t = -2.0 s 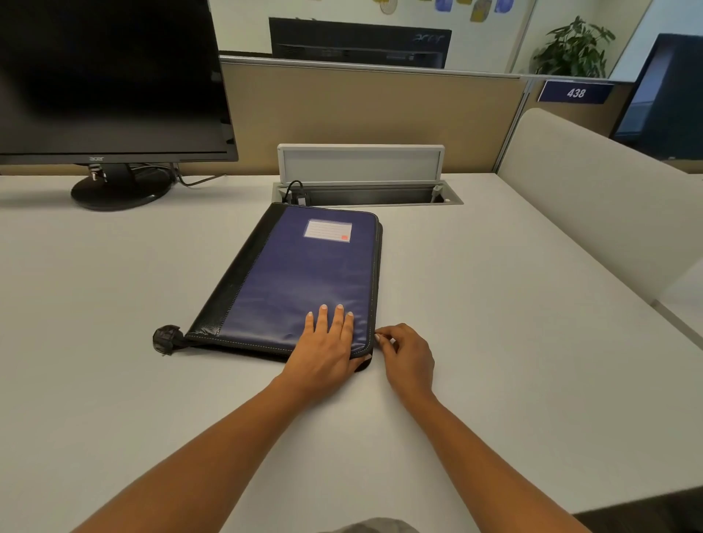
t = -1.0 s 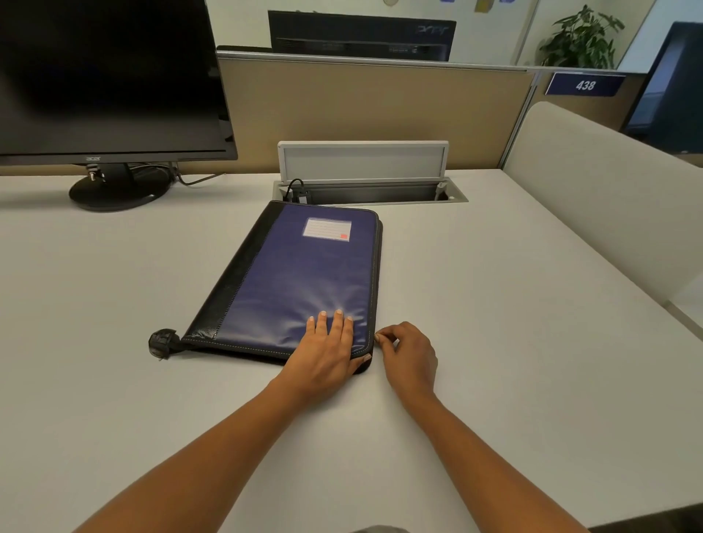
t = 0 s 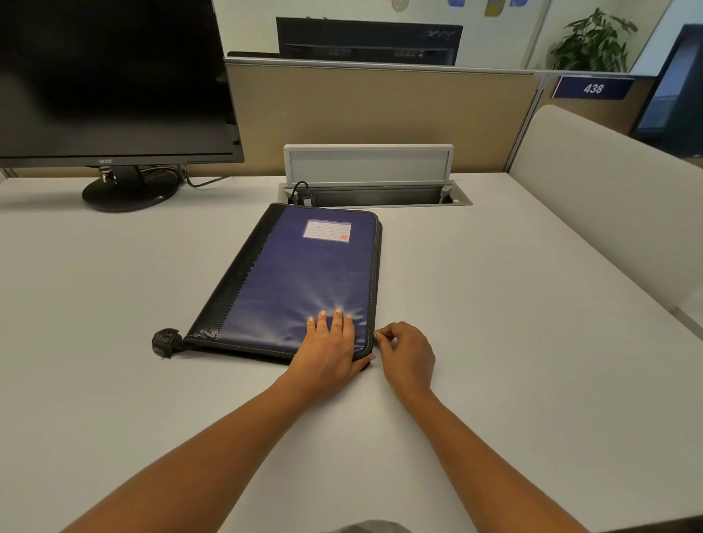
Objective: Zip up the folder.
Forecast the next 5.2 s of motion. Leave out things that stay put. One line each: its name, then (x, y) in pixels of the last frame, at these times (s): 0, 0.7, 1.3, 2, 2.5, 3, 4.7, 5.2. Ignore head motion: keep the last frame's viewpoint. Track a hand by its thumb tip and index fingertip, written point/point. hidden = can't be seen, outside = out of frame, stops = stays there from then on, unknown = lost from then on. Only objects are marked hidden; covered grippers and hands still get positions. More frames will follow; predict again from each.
blue and black zippered folder: (299, 280) (299, 279) (299, 281) (299, 281) (300, 283) (299, 274) (244, 197) (239, 194)
left hand: (370, 353)/(347, 312) (366, 347)/(345, 309) (364, 350)/(346, 314) (363, 365)/(341, 342) (367, 344)/(338, 364) (358, 319)/(336, 342) (225, 229)/(210, 223) (216, 231)/(226, 234)
right hand: (381, 330)/(378, 335) (377, 351)/(375, 357) (378, 339)/(378, 345) (374, 334)/(374, 334) (373, 331)/(367, 333) (363, 328)/(356, 330) (179, 230)/(187, 220) (180, 251)/(182, 243)

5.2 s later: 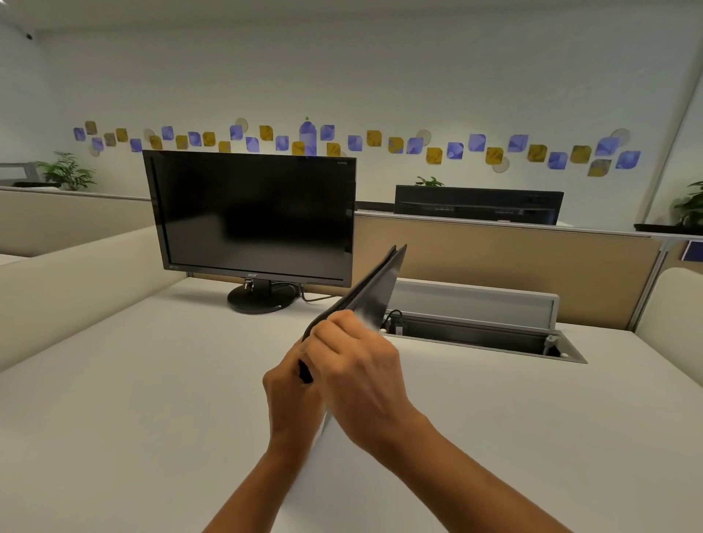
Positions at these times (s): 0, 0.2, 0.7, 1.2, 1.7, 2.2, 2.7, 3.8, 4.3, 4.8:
blue and black zippered folder: (351, 327) (352, 330) (346, 342) (350, 345) (352, 349) (358, 372) (345, 387) (346, 391) (345, 392) (340, 395)
left hand: (324, 353)/(332, 358) (331, 349)/(330, 363) (330, 353)/(324, 341) (341, 364)/(332, 349) (335, 376)/(329, 351) (367, 376)/(362, 357) (353, 402)/(345, 398) (347, 409)/(343, 392) (343, 406)/(341, 394) (332, 411)/(334, 391)
right hand: (298, 369)/(301, 363) (306, 341)/(317, 339) (321, 297)/(331, 295) (354, 292)/(362, 291) (372, 290)/(378, 290) (387, 336)/(392, 335) (361, 399)/(360, 402) (349, 426)/(342, 424) (363, 411)/(361, 411) (442, 386)/(443, 388)

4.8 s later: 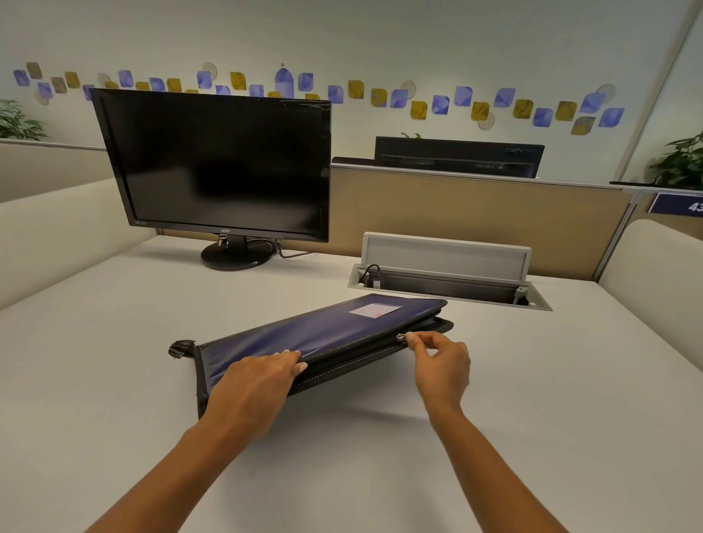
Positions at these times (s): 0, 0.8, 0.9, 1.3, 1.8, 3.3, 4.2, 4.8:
blue and black zippered folder: (313, 341) (305, 351) (296, 352) (288, 353) (273, 352) (305, 316) stops
left hand: (304, 354)/(307, 337) (328, 364)/(317, 346) (348, 358)/(337, 338) (362, 364)/(351, 353) (349, 345)/(336, 353) (343, 310)/(344, 300) (303, 313)/(314, 308) (310, 311)/(321, 304)
right hand: (413, 330)/(414, 332) (403, 344)/(403, 349) (396, 348)/(395, 354) (389, 353)/(388, 351) (429, 342)/(427, 344) (393, 293)/(392, 295) (436, 268)/(440, 274) (430, 276)/(439, 267)

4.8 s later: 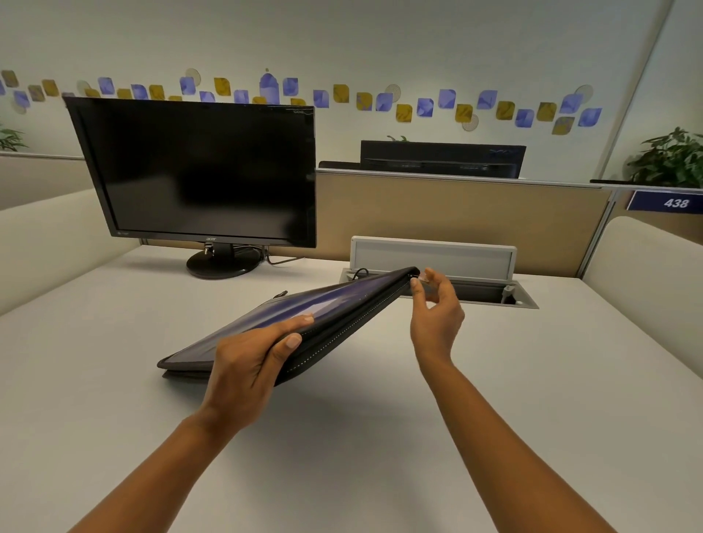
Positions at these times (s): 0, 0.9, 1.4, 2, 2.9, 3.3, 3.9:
blue and black zippered folder: (291, 323) (327, 316) (350, 329) (348, 326) (347, 384) stops
left hand: (293, 321)/(306, 312) (425, 265)/(419, 244) (362, 243)/(367, 230) (280, 298)/(282, 297) (292, 359)/(285, 339) (311, 366)/(296, 343) (330, 396)/(316, 364)

